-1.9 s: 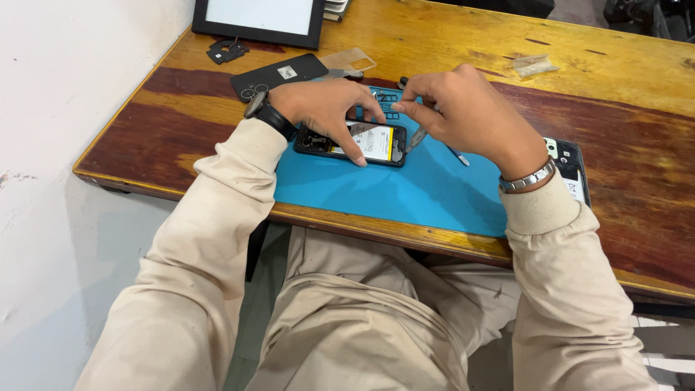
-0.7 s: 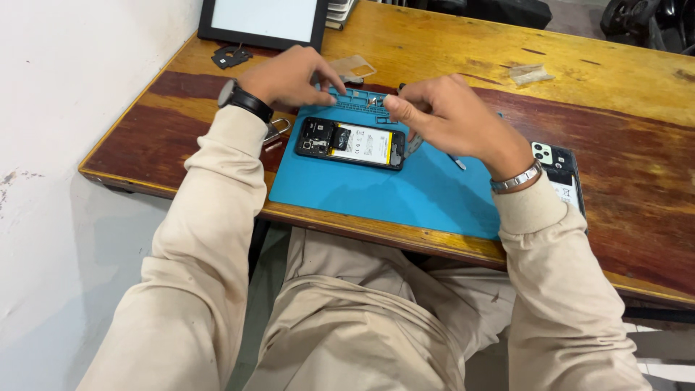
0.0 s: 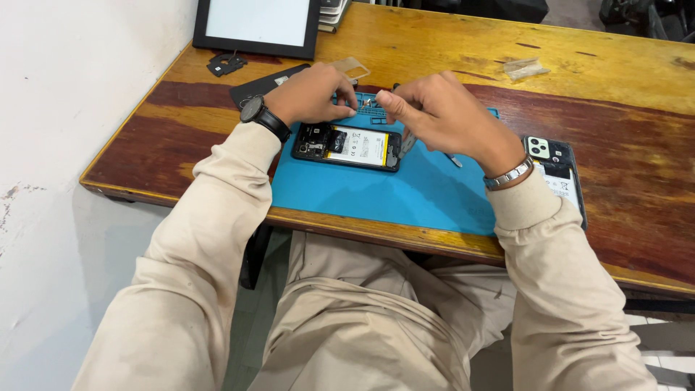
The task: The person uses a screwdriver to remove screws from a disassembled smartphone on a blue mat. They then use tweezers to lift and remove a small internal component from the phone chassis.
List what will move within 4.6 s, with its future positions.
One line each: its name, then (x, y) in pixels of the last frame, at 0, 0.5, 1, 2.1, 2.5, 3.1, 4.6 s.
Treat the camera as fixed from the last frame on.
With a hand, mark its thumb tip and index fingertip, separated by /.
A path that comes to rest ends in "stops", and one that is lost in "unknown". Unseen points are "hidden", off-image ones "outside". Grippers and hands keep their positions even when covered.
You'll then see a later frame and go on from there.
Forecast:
grey precision screwdriver: (408, 140) (408, 142) (410, 142) (431, 83) (432, 83) (421, 100) (399, 142)
left hand: (351, 116)/(351, 109) (351, 115)/(347, 109) (365, 92)/(359, 90) (388, 89)/(388, 104) (390, 89)/(389, 104) (398, 113)/(392, 117) (379, 171)/(382, 161)
right hand: (382, 99)/(399, 127) (375, 104)/(413, 124) (377, 113)/(406, 122) (438, 33)/(433, 58) (440, 32)/(438, 62) (410, 47)/(429, 73) (368, 97)/(388, 106)

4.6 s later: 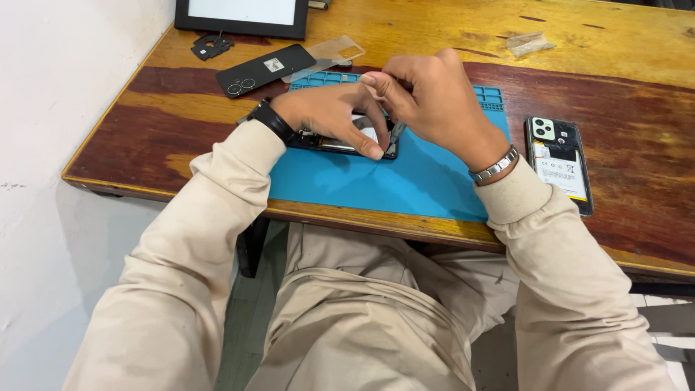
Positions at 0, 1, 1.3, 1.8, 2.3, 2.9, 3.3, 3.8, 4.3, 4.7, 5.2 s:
grey precision screwdriver: (399, 129) (398, 131) (397, 133) (403, 132) (416, 115) (401, 105) (405, 107) (415, 102) (402, 122) (402, 124) (415, 108)
left hand: (378, 161)/(380, 150) (375, 134)/(379, 114) (371, 98)/(362, 87) (329, 46)/(318, 44) (333, 48)/(320, 46) (333, 52)/(320, 47) (336, 55)/(323, 50) (335, 52)/(330, 48) (332, 71)/(326, 64) (323, 92)/(328, 82) (322, 92)/(324, 87)
right hand: (365, 81)/(387, 90) (368, 83)/(381, 108) (370, 90)/(385, 102) (368, 93)/(393, 94) (395, 134)/(376, 112) (387, 138)/(358, 101) (382, 146)/(352, 101) (397, 139)/(355, 109) (378, 114)/(396, 96) (386, 112)/(380, 88) (405, 140)/(371, 115)

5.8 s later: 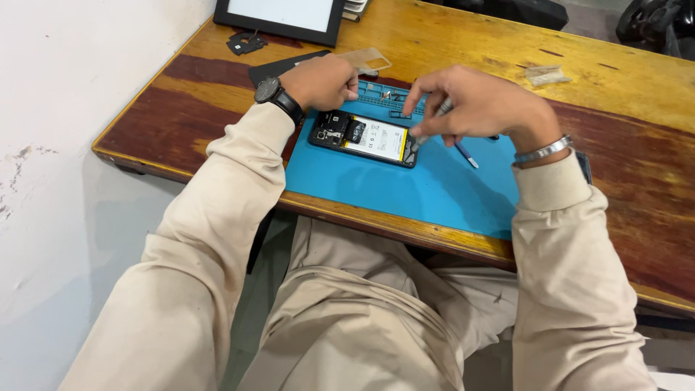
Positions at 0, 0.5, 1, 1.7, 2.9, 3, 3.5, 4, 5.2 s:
grey precision screwdriver: (443, 110) (422, 135) (422, 134) (422, 133) (423, 134) (423, 133) (421, 140) (462, 61) (448, 62)
left hand: (349, 96)/(346, 95) (344, 82)/(346, 77) (346, 94)/(350, 89) (345, 100)/(351, 93) (353, 104)/(347, 93) (353, 102)/(346, 95) (381, 62)/(375, 66) (394, 67)/(389, 84) (387, 50)/(382, 75)
right hand: (420, 133)/(413, 117) (406, 126)/(408, 115) (406, 127)/(409, 114) (408, 123)/(414, 111) (405, 123)/(411, 113) (405, 122)/(414, 112) (413, 137)/(416, 127) (435, 50)/(447, 54) (420, 54)/(438, 49)

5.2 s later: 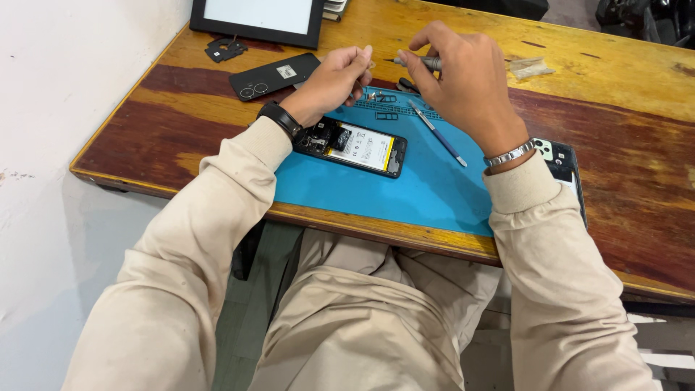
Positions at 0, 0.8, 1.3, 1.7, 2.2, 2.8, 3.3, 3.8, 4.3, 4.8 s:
grey precision screwdriver: (430, 63) (411, 68) (409, 67) (411, 66) (411, 64) (426, 63) (429, 83) (426, 111) (423, 118) (422, 121)
left hand: (370, 52)/(365, 78) (360, 37)/(361, 56) (364, 39)/(364, 58) (366, 40)/(365, 59) (366, 41)/(366, 61) (378, 55)/(377, 70) (393, 83)/(391, 104) (392, 133)/(398, 140) (391, 147)/(398, 151) (393, 149)/(398, 153)
right hand: (401, 56)/(419, 50) (391, 70)/(400, 62) (390, 67)/(399, 61) (390, 65)/(400, 59) (392, 64)/(401, 59) (403, 60)/(413, 60) (421, 59)/(435, 58) (412, 83)/(420, 74) (409, 90)/(418, 84) (408, 93)/(415, 88)

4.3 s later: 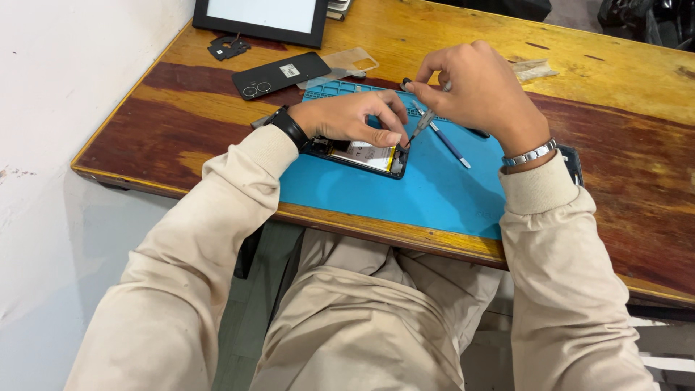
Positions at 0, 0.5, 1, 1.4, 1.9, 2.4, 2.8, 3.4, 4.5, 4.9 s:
grey precision screwdriver: (427, 117) (425, 120) (420, 125) (418, 127) (414, 127) (414, 130) (412, 131) (411, 136) (416, 128) (414, 129)
left hand: (395, 147)/(400, 150) (396, 148)/(400, 152) (396, 148)/(403, 151) (391, 142)/(397, 147) (330, 8)/(335, 52) (324, 108)/(330, 93) (330, 109)/(330, 96) (332, 107)/(334, 93) (326, 103)/(328, 93) (324, 102)/(325, 93)
right hand: (413, 89)/(422, 83) (412, 92)/(419, 87) (412, 95)/(415, 88) (396, 106)/(410, 98) (384, 80)/(415, 96) (377, 86)/(408, 96) (372, 95)/(400, 94) (372, 112)/(401, 104) (384, 79)/(415, 96) (382, 78)/(410, 99)

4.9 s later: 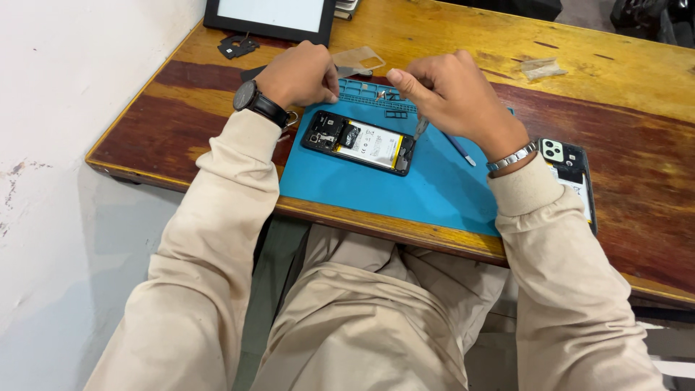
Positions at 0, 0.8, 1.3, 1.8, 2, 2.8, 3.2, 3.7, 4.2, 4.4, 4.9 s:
grey precision screwdriver: (421, 126) (420, 129) (421, 126) (421, 124) (421, 126) (420, 128) (420, 102) (417, 82) stops
left hand: (332, 100)/(333, 91) (333, 97)/(331, 93) (334, 97)/(332, 91) (329, 85)/(330, 84) (333, 99)/(328, 92) (345, 87)/(339, 92) (388, 83)/(379, 96) (390, 89)/(374, 105) stops
right hand: (390, 76)/(418, 97) (385, 81)/(425, 100) (392, 65)/(425, 93) (391, 64)/(421, 94) (390, 66)/(422, 96) (388, 70)/(419, 98) (402, 63)/(423, 84) (411, 39)/(430, 65) (407, 42)/(425, 65) stops

